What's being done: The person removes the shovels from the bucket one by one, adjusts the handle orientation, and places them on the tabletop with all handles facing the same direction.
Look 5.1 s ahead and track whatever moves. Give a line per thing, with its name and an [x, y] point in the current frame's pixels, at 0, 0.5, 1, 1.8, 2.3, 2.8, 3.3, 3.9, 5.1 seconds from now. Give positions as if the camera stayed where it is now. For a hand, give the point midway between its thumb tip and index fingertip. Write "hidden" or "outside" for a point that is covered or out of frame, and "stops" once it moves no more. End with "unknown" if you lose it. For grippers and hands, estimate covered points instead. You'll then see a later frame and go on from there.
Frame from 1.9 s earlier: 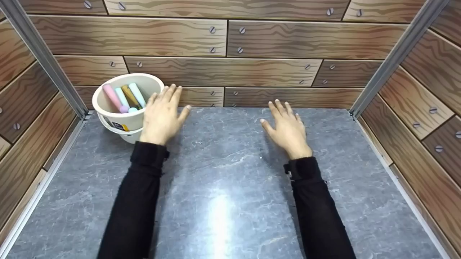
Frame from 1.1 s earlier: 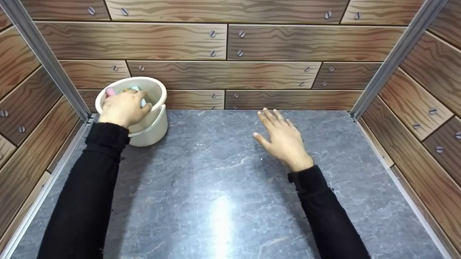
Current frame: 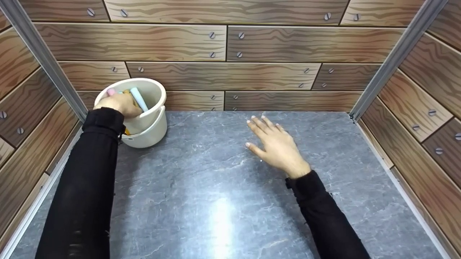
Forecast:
purple toy shovel with pink handle: hidden hidden hidden [132, 111] [126, 106] [124, 90] [131, 76] [157, 76] [193, 92]
left hand: [142, 111] [141, 115] [139, 115] [137, 102] [130, 93] [128, 85] [133, 78] [156, 83] [194, 102]
right hand: [253, 137] [246, 144] stops

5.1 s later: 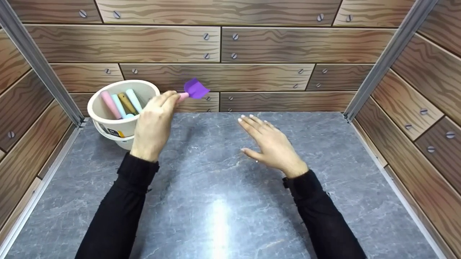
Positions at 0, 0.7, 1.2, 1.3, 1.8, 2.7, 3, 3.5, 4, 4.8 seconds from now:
purple toy shovel with pink handle: [187, 94] [205, 110] [214, 118] [216, 120] [223, 129] [234, 139] [234, 144] [234, 145] [243, 140] [276, 122]
left hand: [188, 104] [204, 121] [212, 130] [214, 131] [221, 139] [233, 152] [234, 153] [237, 153] [236, 152] [241, 164]

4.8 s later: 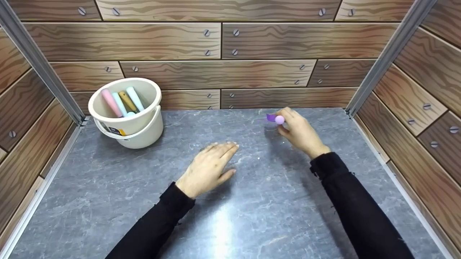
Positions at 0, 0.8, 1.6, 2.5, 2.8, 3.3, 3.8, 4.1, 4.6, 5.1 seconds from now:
purple toy shovel with pink handle: [277, 119] [300, 113] [316, 114] [317, 116] [315, 117] [311, 120] stops
left hand: [243, 161] [247, 168] [247, 169] [247, 169] [247, 169] [247, 169] [246, 169] [246, 170] [241, 165] [232, 156]
right hand: [282, 125] [304, 120] [320, 120] [322, 119] [322, 122] [317, 125] [312, 130] [314, 133] [307, 125] [288, 122]

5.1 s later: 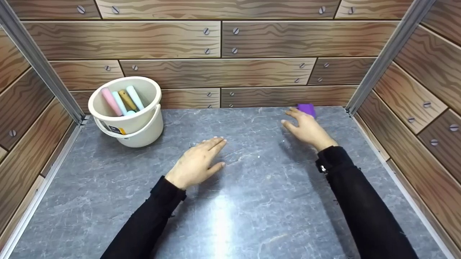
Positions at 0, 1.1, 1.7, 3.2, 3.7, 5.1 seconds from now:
left hand: [232, 155] [210, 137] [193, 127] [158, 115] [151, 113] [130, 109]
right hand: [288, 120] [259, 126] [247, 134] [236, 150] stops

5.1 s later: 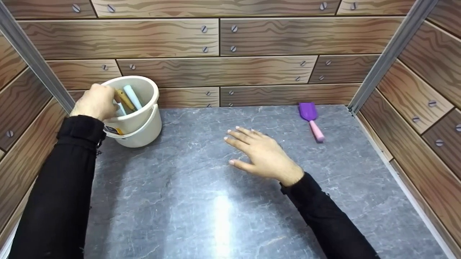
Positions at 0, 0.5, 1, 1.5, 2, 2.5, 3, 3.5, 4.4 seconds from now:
light blue toy hoe: [120, 109] [121, 105] [118, 93] [120, 84] [121, 75] [132, 75] [150, 77] [170, 88] [195, 99]
left hand: [127, 110] [126, 100] [124, 89] [129, 86] [131, 80] [140, 79] [158, 83] [173, 92] [197, 109]

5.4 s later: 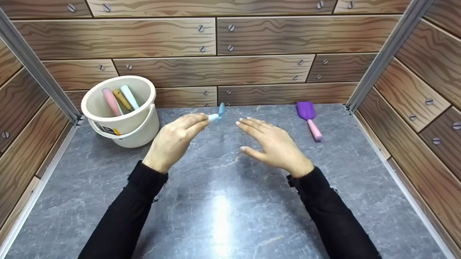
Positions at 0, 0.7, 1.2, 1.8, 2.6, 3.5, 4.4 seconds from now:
light blue toy hoe: [213, 117] [227, 131] [233, 139] [237, 144] [238, 144] [252, 129] [278, 115]
left hand: [212, 128] [225, 141] [232, 150] [237, 155] [237, 152] [239, 149] [250, 161]
right hand: [246, 139] [246, 138] [243, 143] [242, 149] [242, 148] [261, 133] [283, 122]

